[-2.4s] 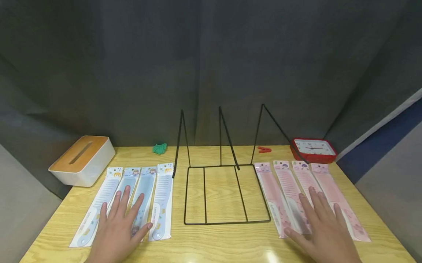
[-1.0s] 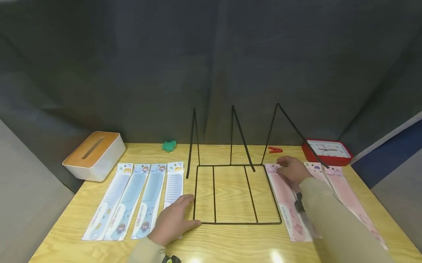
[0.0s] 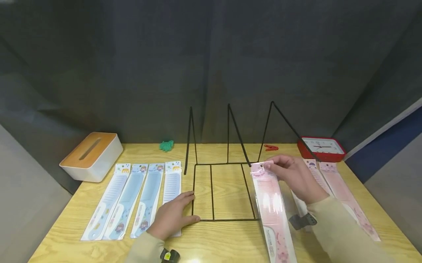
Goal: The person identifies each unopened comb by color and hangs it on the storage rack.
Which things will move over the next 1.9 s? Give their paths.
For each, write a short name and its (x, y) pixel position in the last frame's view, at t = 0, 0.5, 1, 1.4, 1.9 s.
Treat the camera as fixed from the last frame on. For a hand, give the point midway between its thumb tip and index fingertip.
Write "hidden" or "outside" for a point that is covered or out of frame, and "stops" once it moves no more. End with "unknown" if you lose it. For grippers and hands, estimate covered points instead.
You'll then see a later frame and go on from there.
packaged pink fine-tooth comb: (272, 213) (248, 218) (243, 209) (239, 193) (227, 136)
right hand: (269, 164) (261, 177) (254, 164) (249, 149) (239, 110)

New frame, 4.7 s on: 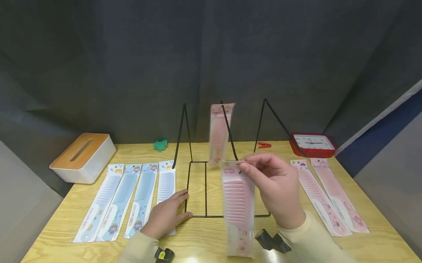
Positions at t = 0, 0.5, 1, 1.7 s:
packaged pink wide-tooth comb: (239, 210) (233, 202) (224, 160) (219, 136)
right hand: (248, 164) (243, 151) (234, 120) (245, 122)

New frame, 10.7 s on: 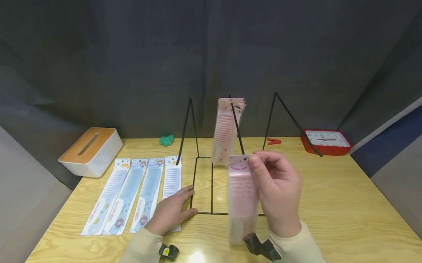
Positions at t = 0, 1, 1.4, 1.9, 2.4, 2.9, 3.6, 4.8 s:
packaged pink fine-tooth comb: (243, 201) (225, 182) (225, 168) (230, 156) (228, 142) (227, 135) stops
left hand: (203, 198) (203, 198) (203, 198) (203, 198) (203, 199) (203, 199) (203, 199) (174, 159)
right hand: (256, 156) (245, 161) (242, 166) (244, 146) (244, 134) (257, 156) (271, 193) (269, 198)

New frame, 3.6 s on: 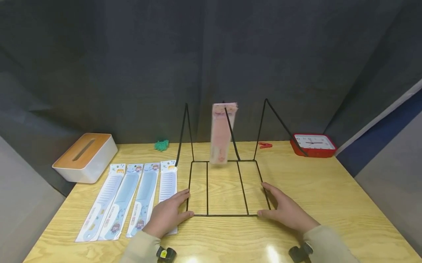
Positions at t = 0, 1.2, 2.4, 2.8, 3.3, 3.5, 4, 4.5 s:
packaged blue wide-tooth comb: (167, 191) (167, 191) (162, 221) (169, 226) (176, 216) (178, 206) (179, 172) (184, 143)
left hand: (200, 201) (170, 163) (164, 174) (170, 171) (177, 160) (178, 155) (183, 127) (187, 108)

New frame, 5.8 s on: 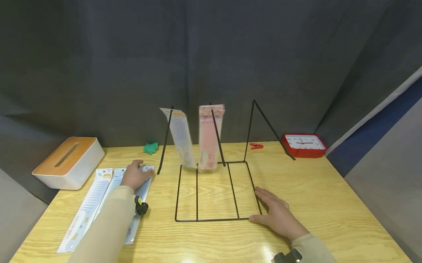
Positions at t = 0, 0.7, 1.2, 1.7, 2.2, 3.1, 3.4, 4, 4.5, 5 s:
packaged blue fine-tooth comb: (140, 200) (141, 207) (139, 210) (146, 217) (156, 211) (176, 157) (181, 145) (174, 142) stops
packaged blue fine-tooth comb: (113, 186) (113, 186) (113, 186) (113, 186) (113, 186) (113, 186) (113, 186) (113, 186) (119, 198) (121, 212)
left hand: (155, 164) (157, 164) (148, 160) (145, 165) (157, 163) (168, 121) (170, 112) (136, 148) (135, 166) (139, 170)

